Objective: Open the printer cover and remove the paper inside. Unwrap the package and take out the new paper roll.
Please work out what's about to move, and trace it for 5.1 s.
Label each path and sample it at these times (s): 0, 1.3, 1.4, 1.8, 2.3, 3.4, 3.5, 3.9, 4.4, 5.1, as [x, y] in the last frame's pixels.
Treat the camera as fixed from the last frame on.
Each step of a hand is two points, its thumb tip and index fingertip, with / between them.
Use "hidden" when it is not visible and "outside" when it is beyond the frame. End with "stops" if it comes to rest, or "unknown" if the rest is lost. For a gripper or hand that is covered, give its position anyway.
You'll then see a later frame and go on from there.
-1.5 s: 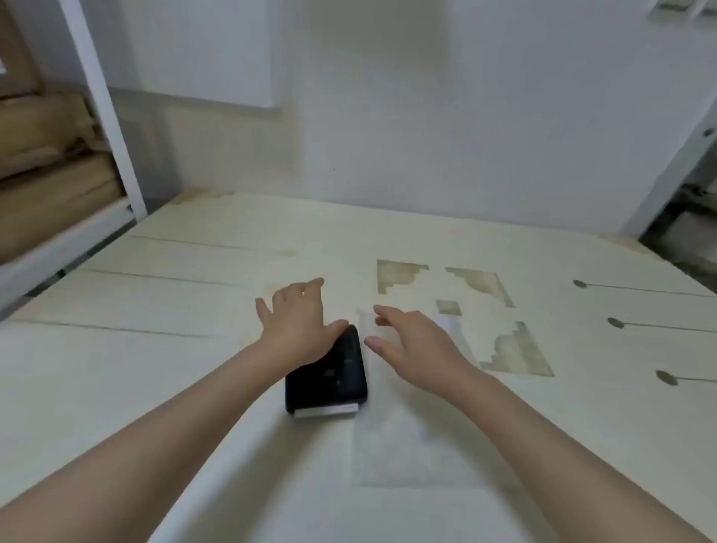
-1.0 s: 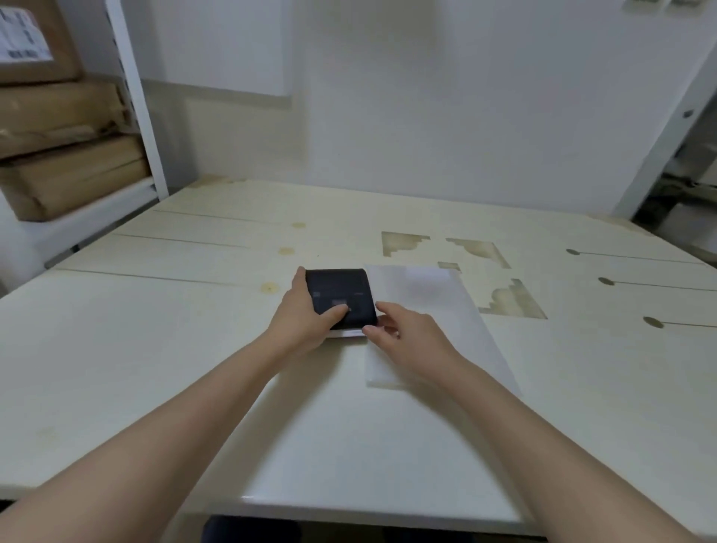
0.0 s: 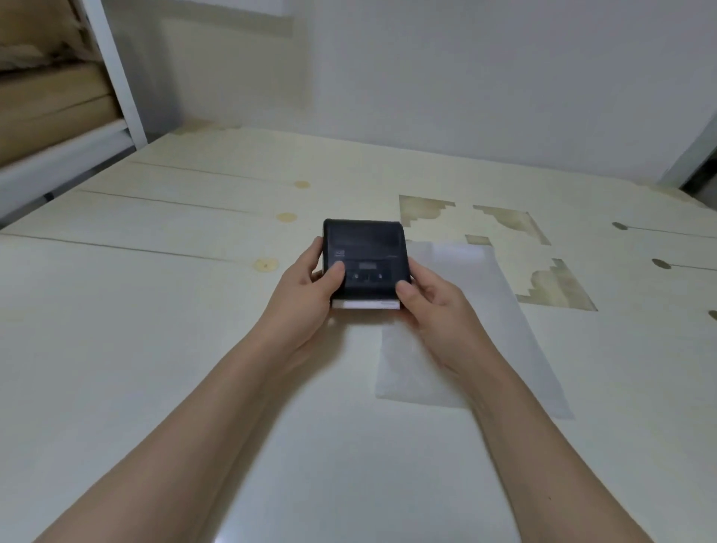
black portable printer: [366, 262] [364, 277] [364, 277] [364, 276] [363, 290] [362, 276] [360, 274] [359, 271] [366, 275] [366, 275]
small white paper slip: [365, 303] [401, 311] [402, 311] [399, 311] [391, 329] [369, 306] [369, 306] [366, 306] [408, 273] [634, 343]
left hand: [341, 265]/[348, 235] [356, 247]/[342, 251] [354, 248]/[338, 251] [349, 251]/[337, 255] [348, 272]/[330, 240] [346, 201]/[311, 226] [338, 180]/[311, 233] [328, 170]/[320, 234] [337, 231]/[299, 219] [530, 408]/[497, 327]
right hand: [402, 284]/[387, 254] [412, 278]/[387, 274] [413, 276]/[387, 273] [412, 277]/[388, 272] [412, 290]/[396, 279] [399, 313]/[396, 271] [393, 314]/[392, 269] [376, 343]/[374, 279] [436, 282]/[419, 271] [557, 323]/[593, 320]

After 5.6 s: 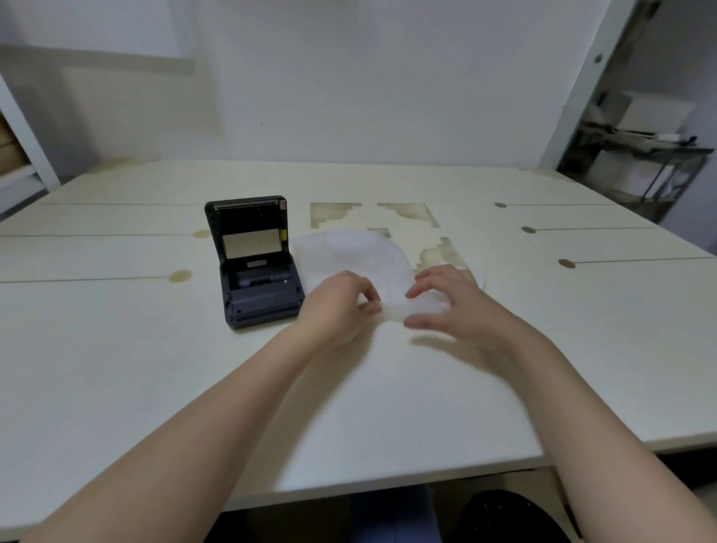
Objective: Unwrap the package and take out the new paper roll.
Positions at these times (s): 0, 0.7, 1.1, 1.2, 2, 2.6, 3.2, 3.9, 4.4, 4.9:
translucent white plastic bag: [370, 271] [362, 264] [392, 271] [390, 271] [378, 274] [380, 277] [389, 276] [396, 270] [398, 266] [365, 258]
white paper roll: hidden hidden hidden hidden hidden hidden hidden hidden [413, 290] [430, 248]
left hand: [380, 300]/[376, 304] [418, 251]/[409, 262] [359, 274]/[353, 282] [358, 289]/[354, 297] [390, 271]/[385, 273] [356, 248]/[328, 248] [390, 238]/[381, 254] [392, 256]/[359, 213] [363, 252]/[366, 199] [373, 269]/[383, 255]
right hand: [405, 320]/[404, 298] [424, 259]/[416, 267] [474, 257]/[464, 262] [472, 260]/[462, 263] [423, 276]/[412, 278] [412, 287]/[411, 236] [420, 289]/[418, 230] [404, 289]/[416, 289] [394, 294]/[416, 283] [434, 256]/[444, 246]

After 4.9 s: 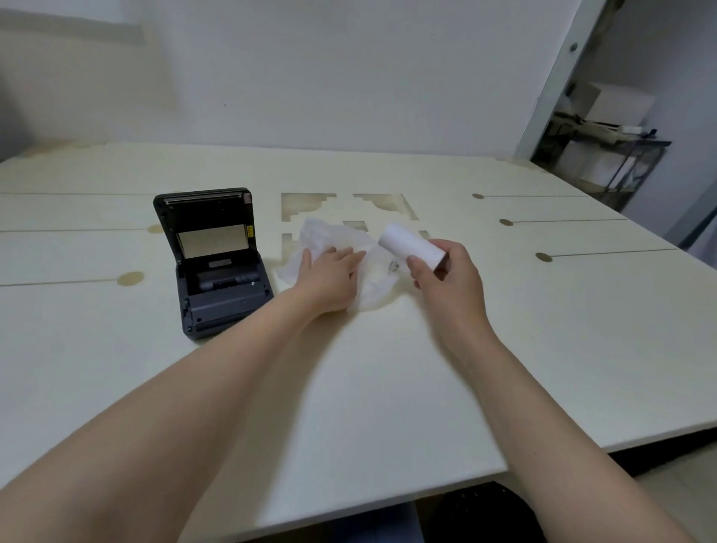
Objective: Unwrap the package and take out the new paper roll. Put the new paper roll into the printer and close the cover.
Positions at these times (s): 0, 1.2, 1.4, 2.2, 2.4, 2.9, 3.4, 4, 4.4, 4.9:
translucent white plastic bag: [342, 255] [330, 234] stops
white paper roll: [411, 246] [334, 283] [319, 279] [375, 301] [378, 303] [348, 283] [317, 275] [277, 268] [242, 267] [223, 264]
left hand: [350, 267]/[360, 251] [331, 271]/[333, 263] [310, 256]/[315, 264] [357, 266]/[359, 257] [358, 267]/[360, 259] [341, 255]/[332, 249] [311, 290]/[310, 258] [235, 280]/[267, 202] [142, 254]/[167, 226] [164, 256]/[186, 242]
right hand: [416, 255]/[425, 243] [352, 273]/[346, 275] [345, 283]/[340, 289] [440, 281]/[447, 283] [461, 261]/[475, 260] [353, 292]/[349, 270] [353, 235]/[333, 260] [297, 250]/[293, 245] [242, 253]/[259, 240] [229, 249]/[242, 247]

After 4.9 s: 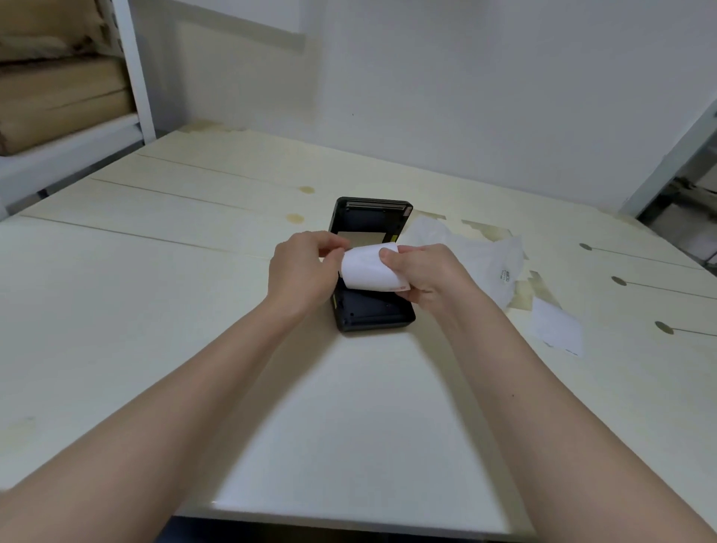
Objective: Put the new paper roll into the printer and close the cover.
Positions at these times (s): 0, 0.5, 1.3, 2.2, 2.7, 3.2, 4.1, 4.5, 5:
white paper roll: [373, 268] [370, 275] [373, 277] [370, 285] [376, 290] [379, 291] [377, 295] [382, 303] [382, 300]
left hand: [332, 250]/[348, 242] [343, 270]/[358, 258] [334, 282]/[352, 264] [356, 281]/[362, 273] [378, 318]/[368, 275] [348, 315]/[351, 315] [353, 311]/[365, 318] [376, 331]/[374, 320] [358, 304]/[354, 290]
right hand: [382, 256]/[387, 255] [377, 256]/[391, 252] [378, 253]/[389, 253] [382, 265]/[388, 257] [393, 284]/[386, 281] [397, 298]/[409, 281] [404, 320]/[396, 323] [414, 286]/[406, 289] [400, 210]/[388, 197]

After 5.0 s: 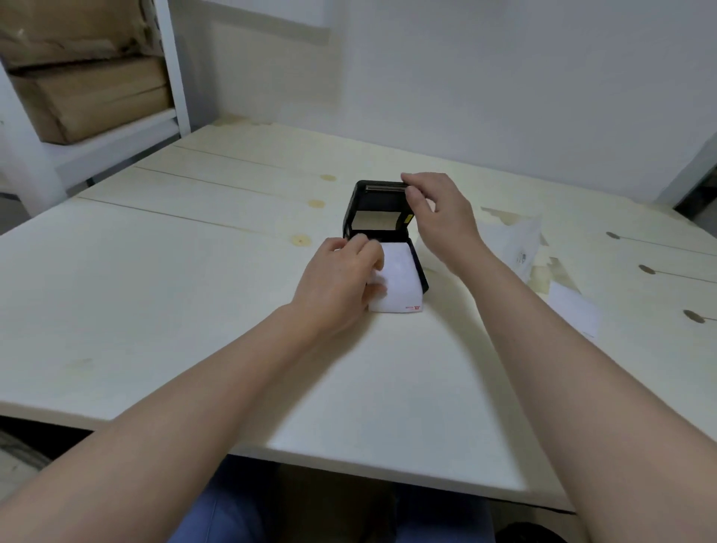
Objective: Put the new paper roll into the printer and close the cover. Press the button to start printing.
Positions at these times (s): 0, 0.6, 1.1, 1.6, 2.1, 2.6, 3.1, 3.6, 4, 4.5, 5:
black portable printer: [383, 237] [394, 250] [390, 257] [385, 258] [393, 258] stops
white paper roll: [393, 272] [398, 291] [398, 291] [398, 297] [397, 295] [392, 292] [394, 295] [396, 297] [394, 295] stops
left hand: [372, 278]/[368, 265] [376, 290]/[384, 238] [379, 266]/[376, 220] [379, 268]/[353, 215] [366, 296]/[376, 239] [368, 289]/[382, 228] [367, 290]/[382, 229] [364, 286]/[379, 231] [377, 262]/[375, 223] [378, 267]/[375, 218] [380, 269]/[383, 238]
right hand: [413, 188]/[402, 177] [420, 264]/[412, 244] [417, 245]/[422, 242] [416, 253]/[400, 251] [415, 299]/[412, 226] [412, 295]/[408, 226] [412, 295]/[412, 229] [420, 298]/[422, 242] [426, 259]/[411, 259] [427, 251]/[421, 255] [427, 253]/[421, 254]

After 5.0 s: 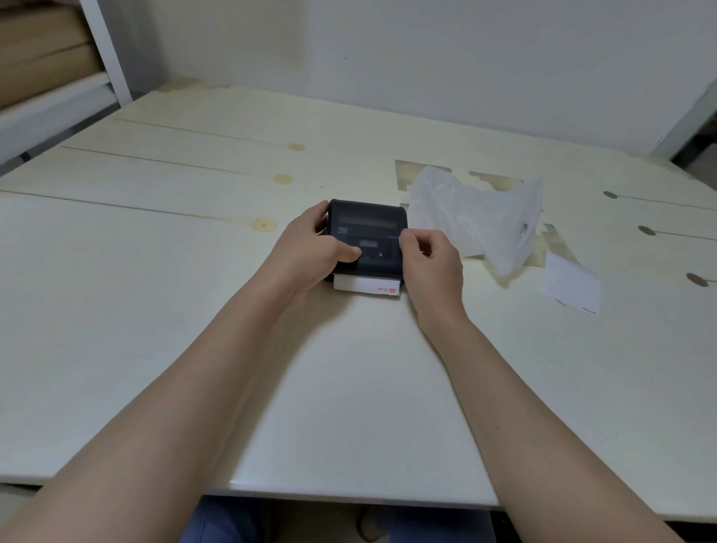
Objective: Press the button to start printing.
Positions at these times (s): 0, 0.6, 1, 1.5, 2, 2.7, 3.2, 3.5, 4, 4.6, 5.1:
black portable printer: [369, 241] [369, 241] [368, 241] [369, 240] [369, 233] [376, 211] [380, 214] [380, 214] [380, 215] [376, 213] [374, 194]
white paper roll: [366, 284] [367, 285] [366, 284] [367, 284] [366, 286] [367, 269] [371, 271] [372, 271] [373, 270] [372, 277] [373, 261]
left hand: [355, 256]/[357, 217] [354, 253]/[357, 214] [354, 253]/[358, 213] [354, 254]/[358, 212] [357, 258]/[342, 189] [345, 222]/[334, 160] [340, 215]/[334, 166] [341, 217]/[336, 166] [343, 219]/[338, 168] [343, 208]/[335, 165] [338, 181]/[332, 153]
right hand: [409, 233]/[402, 233] [418, 233]/[401, 236] [417, 232]/[401, 235] [417, 233]/[400, 233] [413, 237]/[404, 224] [393, 247]/[414, 206] [393, 247]/[419, 207] [394, 249]/[418, 207] [393, 249]/[417, 208] [446, 201]/[407, 200] [460, 192]/[415, 182]

